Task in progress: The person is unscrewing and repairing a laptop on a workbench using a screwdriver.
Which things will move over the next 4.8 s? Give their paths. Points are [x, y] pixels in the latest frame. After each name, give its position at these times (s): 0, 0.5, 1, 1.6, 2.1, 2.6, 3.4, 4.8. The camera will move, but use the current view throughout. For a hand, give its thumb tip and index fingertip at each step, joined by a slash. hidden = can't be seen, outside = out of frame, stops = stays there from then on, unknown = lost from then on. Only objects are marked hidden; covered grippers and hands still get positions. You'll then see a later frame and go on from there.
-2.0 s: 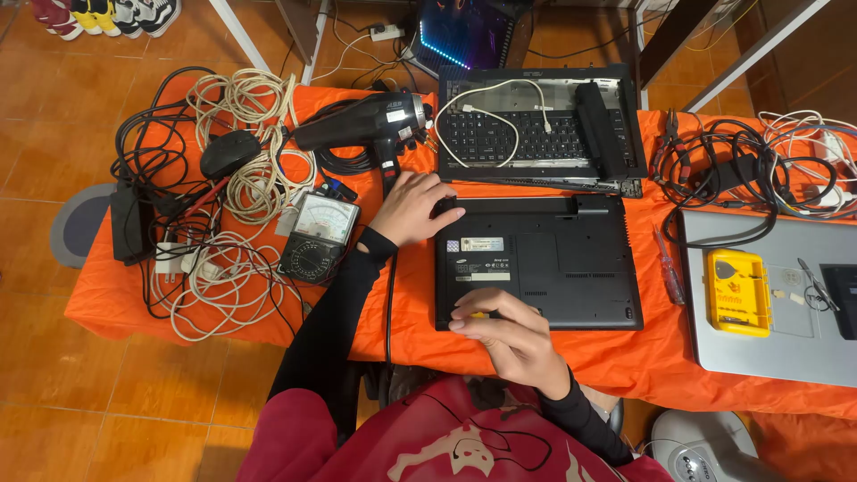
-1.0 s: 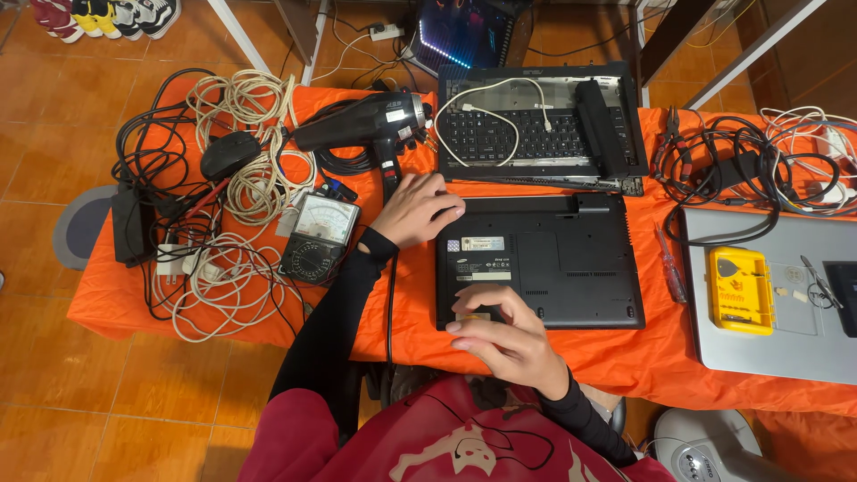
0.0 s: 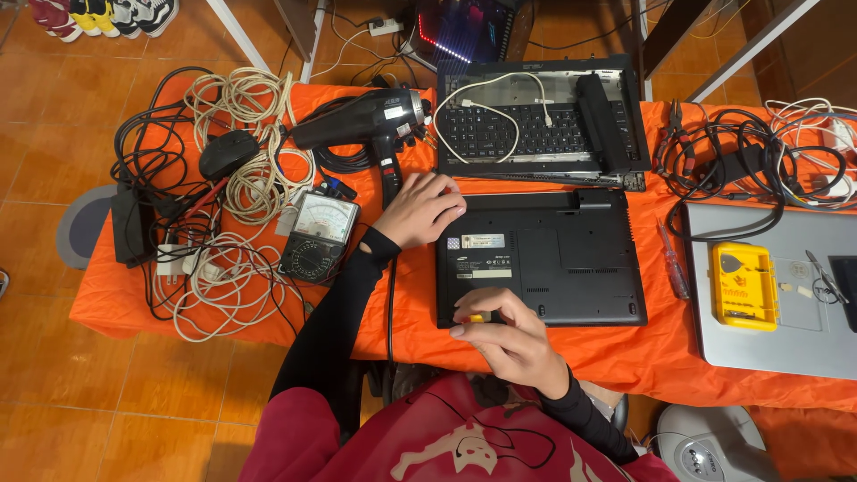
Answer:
right hand: [461, 334]/[457, 331] [458, 337]/[457, 327] [473, 325]/[464, 314] [467, 329]/[465, 322] [463, 332]/[464, 325] [465, 333]/[463, 309] [460, 327]/[457, 318] [469, 323]/[465, 308]

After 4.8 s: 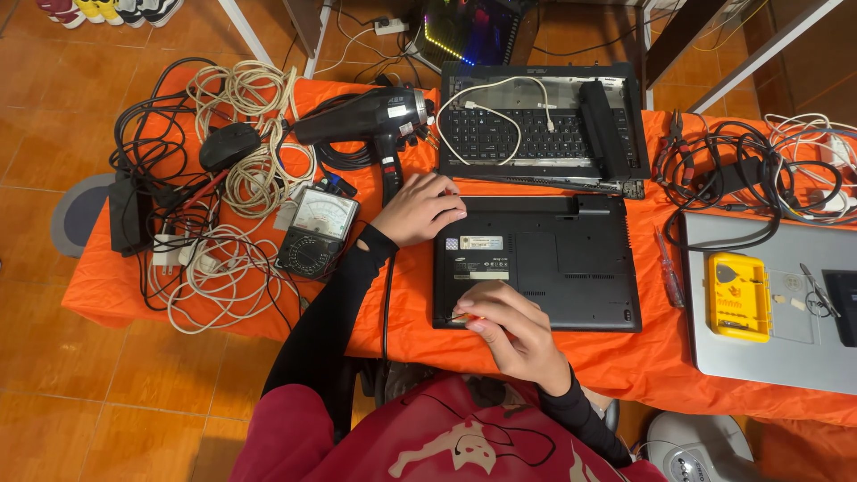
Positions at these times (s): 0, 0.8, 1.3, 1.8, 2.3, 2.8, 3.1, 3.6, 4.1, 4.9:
right hand: [468, 320]/[464, 305] [461, 327]/[458, 317] [466, 325]/[462, 314] [465, 326]/[462, 316] [457, 336]/[457, 323] [464, 326]/[463, 312] [459, 327]/[457, 320] [455, 333]/[455, 318] [465, 322]/[460, 307] [456, 333]/[458, 314]

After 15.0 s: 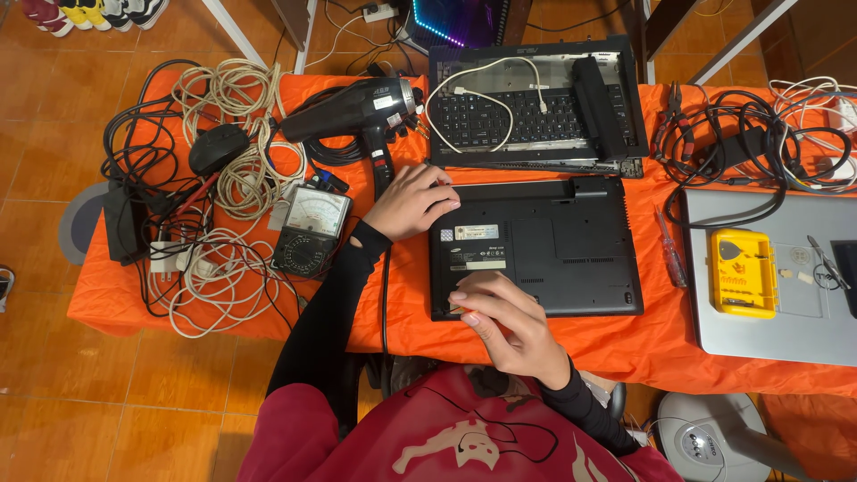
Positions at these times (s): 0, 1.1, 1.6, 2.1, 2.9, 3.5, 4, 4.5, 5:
right hand: [464, 313]/[456, 297] [460, 317]/[457, 305] [457, 322]/[452, 314] [461, 320]/[458, 304] [456, 324]/[455, 304] [456, 321]/[455, 306] [463, 315]/[460, 300] stops

